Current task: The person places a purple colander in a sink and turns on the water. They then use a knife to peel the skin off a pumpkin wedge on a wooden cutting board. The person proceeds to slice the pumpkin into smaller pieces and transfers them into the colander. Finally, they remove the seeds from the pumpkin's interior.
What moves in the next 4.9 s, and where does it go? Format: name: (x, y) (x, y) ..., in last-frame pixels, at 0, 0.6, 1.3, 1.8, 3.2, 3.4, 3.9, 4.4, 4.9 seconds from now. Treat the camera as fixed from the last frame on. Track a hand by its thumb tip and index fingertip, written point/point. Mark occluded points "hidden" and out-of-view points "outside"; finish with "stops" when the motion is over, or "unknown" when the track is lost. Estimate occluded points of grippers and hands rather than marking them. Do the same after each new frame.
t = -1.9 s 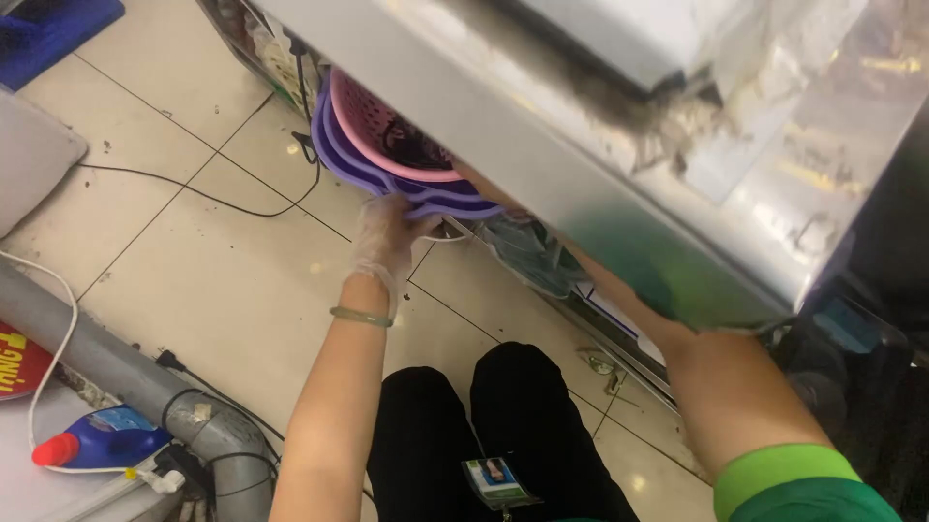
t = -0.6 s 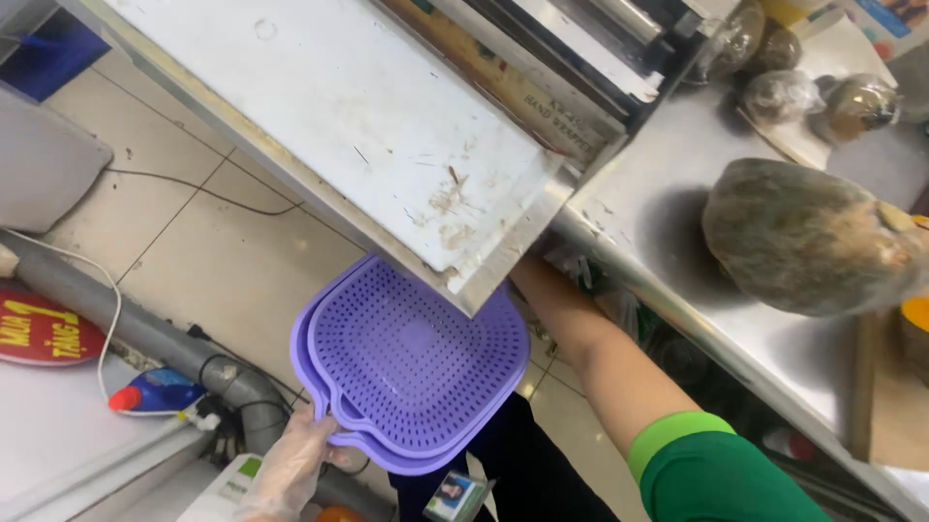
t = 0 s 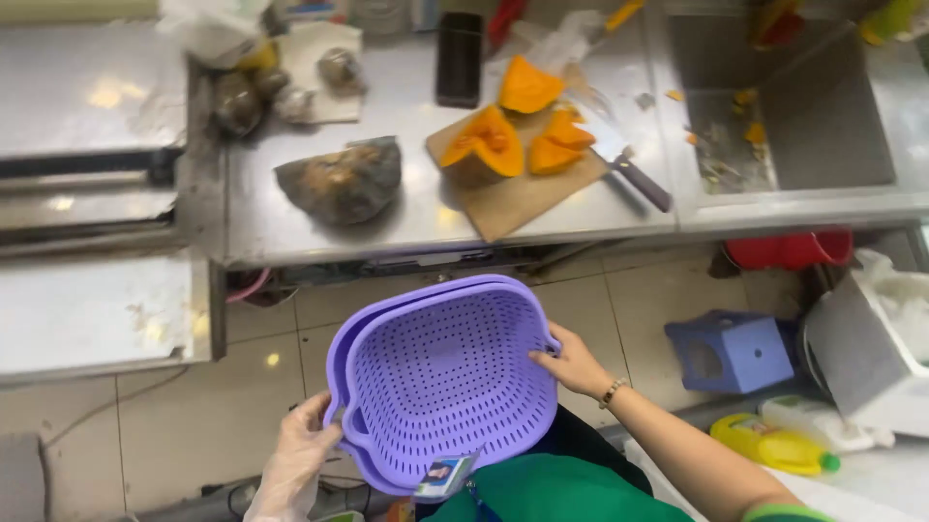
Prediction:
purple colander with basin: (443, 380) (703, 289) (741, 373) (813, 406) (743, 369) stops
large knife with brown handle: (617, 152) (617, 152) (617, 152) (617, 152) (617, 152) (617, 152) (645, 231) (632, 268) (571, 254)
small pumpkin wedge: (530, 87) (530, 87) (530, 87) (530, 87) (530, 87) (530, 87) (530, 87) (625, 123) (623, 147)
two small peeled pumpkin chunks: (560, 142) (464, 177) (759, 386) (797, 456) (709, 373) stops
left hand: (354, 426)/(358, 395) (497, 216)/(485, 176) (744, 415)/(789, 371) (683, 339)/(691, 315) (591, 337)/(581, 310) (562, 316)/(552, 291) (565, 192)/(566, 175) (555, 162)/(547, 159) (525, 175)/(511, 165)
right hand: (528, 357)/(523, 338) (740, 372)/(768, 367) (775, 476)/(796, 476) (852, 493)/(864, 489) outside outside (608, 347)/(620, 306) (619, 378)/(610, 375) (548, 310)/(547, 321)

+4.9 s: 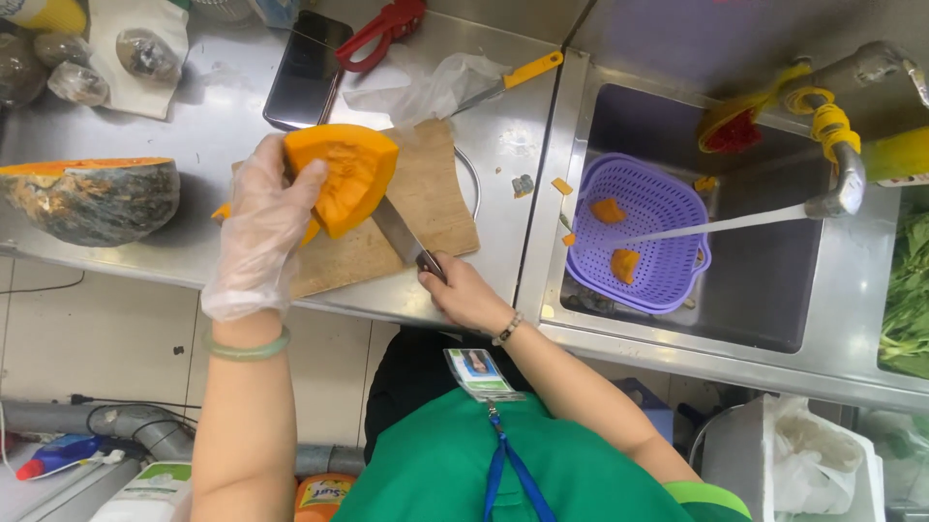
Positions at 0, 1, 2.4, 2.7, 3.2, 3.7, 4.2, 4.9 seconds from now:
large knife with brown handle: (404, 236) (426, 247) (418, 240) (427, 226) (418, 261) (428, 250) (443, 235) (403, 245)
small pumpkin wedge: (343, 174) (396, 253) (391, 251) (396, 257) (399, 252) (402, 246) (404, 246) (395, 240)
left hand: (321, 165)/(306, 152) (377, 277)/(387, 224) (391, 283)/(366, 220) (393, 294)/(378, 214) (421, 275)/(380, 214) (423, 272)/(374, 213) (421, 280)/(383, 207) (420, 269)/(380, 201)
right hand: (420, 279)/(425, 287) (477, 308)/(471, 282) (460, 295)/(461, 288) (467, 290)/(466, 283) (473, 332)/(468, 301) (472, 306)/(469, 293) (473, 298)/(473, 291) (462, 313)/(457, 288)

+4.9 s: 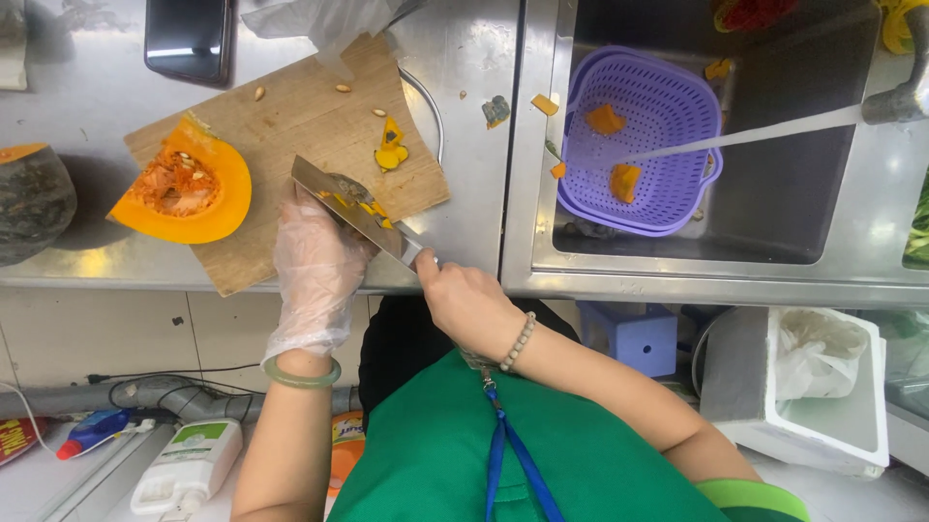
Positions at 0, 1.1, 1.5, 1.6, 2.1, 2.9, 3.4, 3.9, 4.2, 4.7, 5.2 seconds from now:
large knife with brown handle: (357, 212) (366, 183) (366, 189) (365, 197) (348, 233) (359, 180) (359, 174) (357, 190) (349, 198) (345, 206) (360, 189)
small pumpkin wedge: (345, 207) (355, 213) (338, 205) (334, 206) (333, 220) (349, 223) (345, 221) (347, 227) (344, 235) (340, 232) (347, 237)
left hand: (380, 238)/(316, 165) (390, 246)/(308, 180) (384, 236)/(312, 175) (382, 222)/(311, 176) (344, 229)/(323, 225) (372, 225)/(335, 204) (368, 219)/(325, 193) (364, 224)/(326, 198) (365, 229)/(338, 211) (361, 234)/(340, 223) (365, 230)/(342, 202)
right hand: (437, 282)/(428, 253) (429, 245)/(432, 243) (436, 250)/(435, 243) (437, 260)/(435, 253) (432, 292)/(409, 260) (422, 254)/(422, 251) (415, 249)/(409, 237) (420, 261)/(417, 251) (434, 268)/(425, 252) (424, 274)/(411, 247) (422, 251)/(422, 241)

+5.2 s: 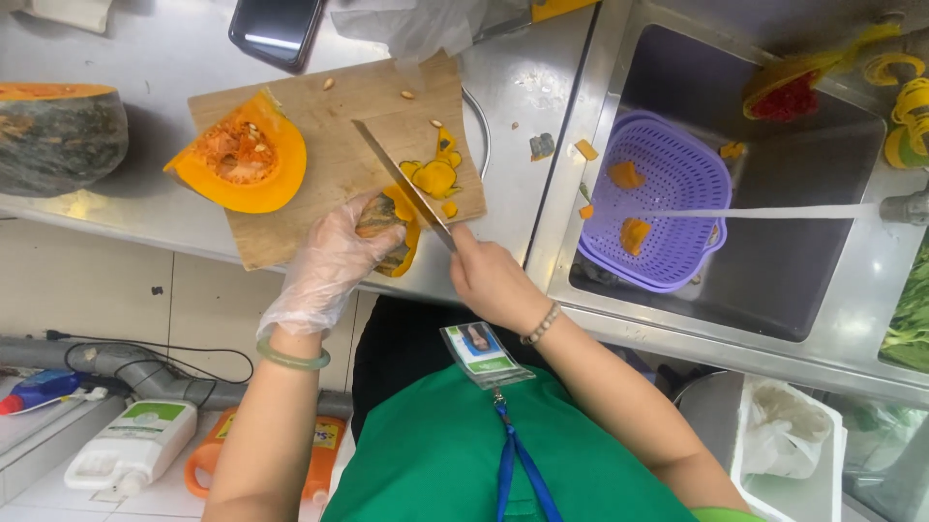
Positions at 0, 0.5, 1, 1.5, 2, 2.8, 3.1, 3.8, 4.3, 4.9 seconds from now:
large knife with brown handle: (405, 186) (407, 181) (417, 182) (446, 184) (414, 205) (387, 190) (399, 202) (396, 163) (388, 199) (389, 191)
small pumpkin wedge: (388, 231) (387, 230) (360, 203) (387, 220) (372, 210) (359, 203) stops
left hand: (410, 227)/(387, 195) (412, 231)/(382, 194) (395, 224)/(295, 175) (377, 212)/(358, 178) (387, 211)/(349, 175) (370, 202)/(320, 169) (359, 200)/(312, 173) (362, 200)/(314, 169) stops
right hand: (455, 257)/(454, 247) (452, 251)/(452, 241) (457, 247)/(457, 246) (485, 254)/(483, 244) (463, 280)/(461, 262) (436, 280)/(435, 260) (446, 281)/(446, 269) (444, 242)/(447, 235) (456, 276)/(448, 265) (441, 267)/(438, 256)

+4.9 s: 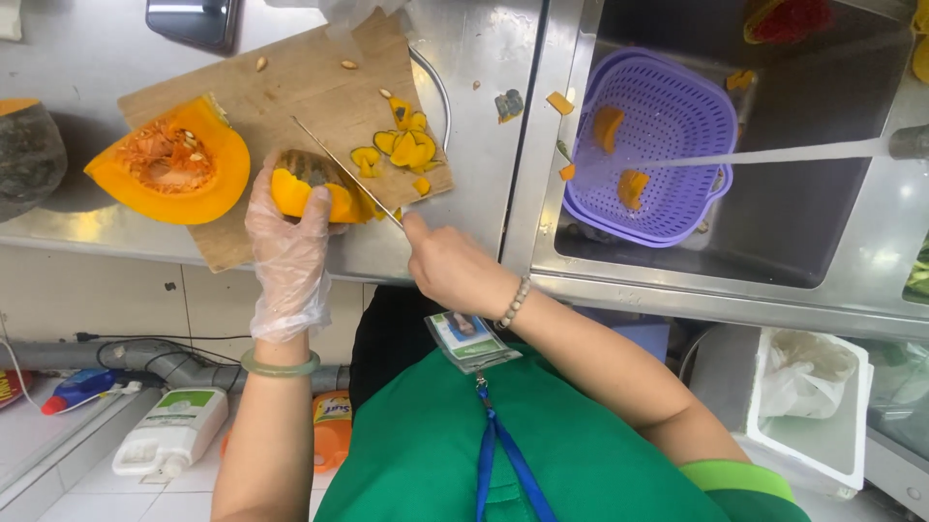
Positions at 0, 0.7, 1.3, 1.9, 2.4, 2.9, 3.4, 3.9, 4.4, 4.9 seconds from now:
large knife with brown handle: (350, 173) (343, 173) (339, 141) (335, 157) (351, 185) (340, 153) (337, 180) (352, 139) (331, 199) (343, 162)
small pumpkin wedge: (316, 188) (319, 189) (306, 188) (314, 213) (322, 195) (325, 189) (325, 196) (325, 197) (320, 191) (328, 187)
left hand: (321, 184)/(273, 150) (329, 190)/(289, 155) (318, 186)/(280, 155) (315, 199)/(285, 166) (290, 161)/(286, 144) (291, 163)/(289, 144) (293, 152)/(300, 143) (289, 163)/(289, 154) (280, 163)/(299, 172) (292, 167)/(302, 165)
right hand: (414, 250)/(412, 238) (419, 247)/(415, 239) (397, 204)/(391, 204) (409, 219)/(406, 211) (441, 248)/(433, 244) (416, 238)/(412, 229) (425, 246)/(419, 237) (416, 209)/(409, 194) (432, 264)/(421, 246) (423, 243)/(419, 230)

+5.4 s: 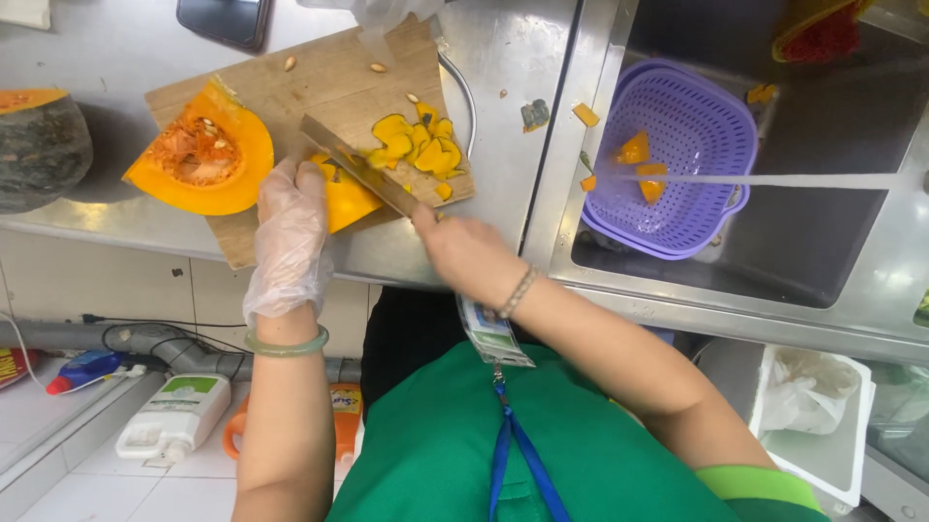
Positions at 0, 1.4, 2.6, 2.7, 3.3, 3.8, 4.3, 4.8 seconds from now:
large knife with brown handle: (361, 165) (334, 184) (353, 170) (347, 177) (358, 200) (353, 193) (360, 175) (362, 175)
small pumpkin wedge: (344, 193) (339, 199) (352, 196) (344, 198) (342, 197) (345, 201) (346, 202) (346, 213)
left hand: (305, 164)/(317, 162) (326, 180)/(308, 162) (376, 220)/(350, 179) (381, 232)/(341, 189) (391, 232)/(344, 194) (381, 227)/(353, 195) (383, 223)/(354, 196) (378, 232)/(352, 192)
right hand: (439, 244)/(434, 231) (412, 256)/(408, 251) (427, 244)/(426, 230) (428, 251)/(425, 238) (447, 262)/(437, 250) (432, 266)/(430, 256) (433, 254)/(432, 245) (432, 241)/(430, 236)

